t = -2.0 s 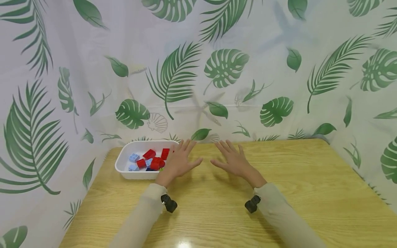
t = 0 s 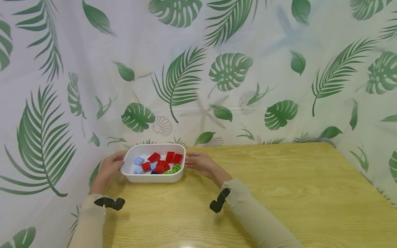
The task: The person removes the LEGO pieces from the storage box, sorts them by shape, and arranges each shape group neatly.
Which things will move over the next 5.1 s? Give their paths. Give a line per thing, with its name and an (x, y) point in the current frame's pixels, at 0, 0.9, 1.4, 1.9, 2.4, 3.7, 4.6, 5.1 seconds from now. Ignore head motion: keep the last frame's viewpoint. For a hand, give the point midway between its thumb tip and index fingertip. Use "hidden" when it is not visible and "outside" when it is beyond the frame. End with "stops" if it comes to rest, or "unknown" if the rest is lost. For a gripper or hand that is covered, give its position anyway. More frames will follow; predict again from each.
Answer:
white plastic storage box: (153, 163) (169, 161) (181, 162) (187, 163) stops
red square LEGO brick: (160, 167) (160, 167) (160, 167) (160, 167) (160, 167) (160, 167) (177, 155) (174, 154)
left hand: (137, 155) (152, 155) (161, 156) (167, 156) stops
right hand: (194, 154) (208, 151) (218, 151) (223, 152) (224, 151) (198, 161) stops

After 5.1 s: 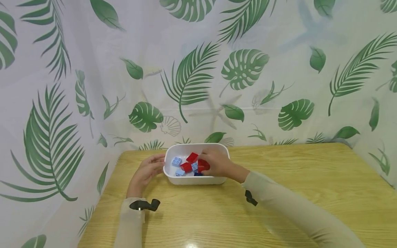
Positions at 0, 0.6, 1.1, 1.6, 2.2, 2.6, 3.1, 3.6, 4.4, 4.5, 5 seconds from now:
red square LEGO brick: (202, 165) (219, 147) (242, 149) (243, 155) stops
right hand: (206, 163) (222, 147) (244, 148) (244, 153) (243, 155) (243, 154) (243, 154) (243, 154) (240, 150) (237, 147) (218, 149)

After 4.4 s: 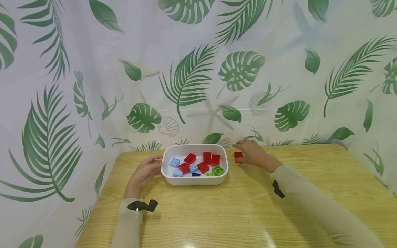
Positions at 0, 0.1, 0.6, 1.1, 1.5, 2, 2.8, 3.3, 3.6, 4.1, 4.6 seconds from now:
red square LEGO brick: (203, 167) (203, 167) (203, 167) (203, 167) (203, 167) (202, 167) (201, 166) (200, 166) (199, 166) (200, 165) (203, 156)
right hand: (237, 151) (234, 148) (216, 150) (208, 159) (207, 163) (207, 164) (204, 164) (204, 163) (204, 163) (205, 163) (208, 155)

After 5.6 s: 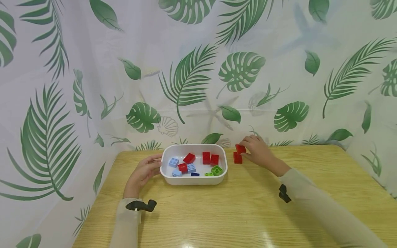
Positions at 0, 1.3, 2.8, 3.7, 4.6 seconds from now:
red square LEGO brick: (240, 148) (247, 157) (246, 157) hidden (246, 157)
right hand: (243, 148) (249, 156) (248, 154) (226, 148) (214, 157)

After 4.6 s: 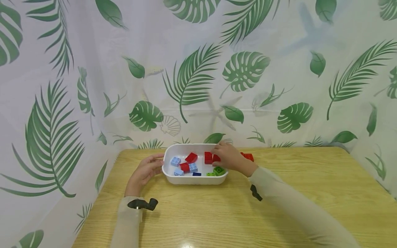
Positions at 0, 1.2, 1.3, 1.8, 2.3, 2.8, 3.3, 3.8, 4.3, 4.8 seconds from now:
red square LEGO brick: (216, 158) (214, 159) (214, 159) (219, 156) (223, 154) (228, 149) (251, 149) (260, 157) stops
right hand: (217, 157) (215, 158) (215, 157) (220, 154) (227, 153) (233, 148) (254, 148) (263, 154) stops

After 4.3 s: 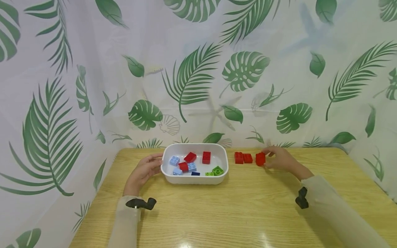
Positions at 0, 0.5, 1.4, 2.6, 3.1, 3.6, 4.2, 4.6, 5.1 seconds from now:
right hand: (263, 156) (262, 155) (259, 156) (253, 148) (234, 143) (217, 149) (213, 154) (210, 156) (210, 158)

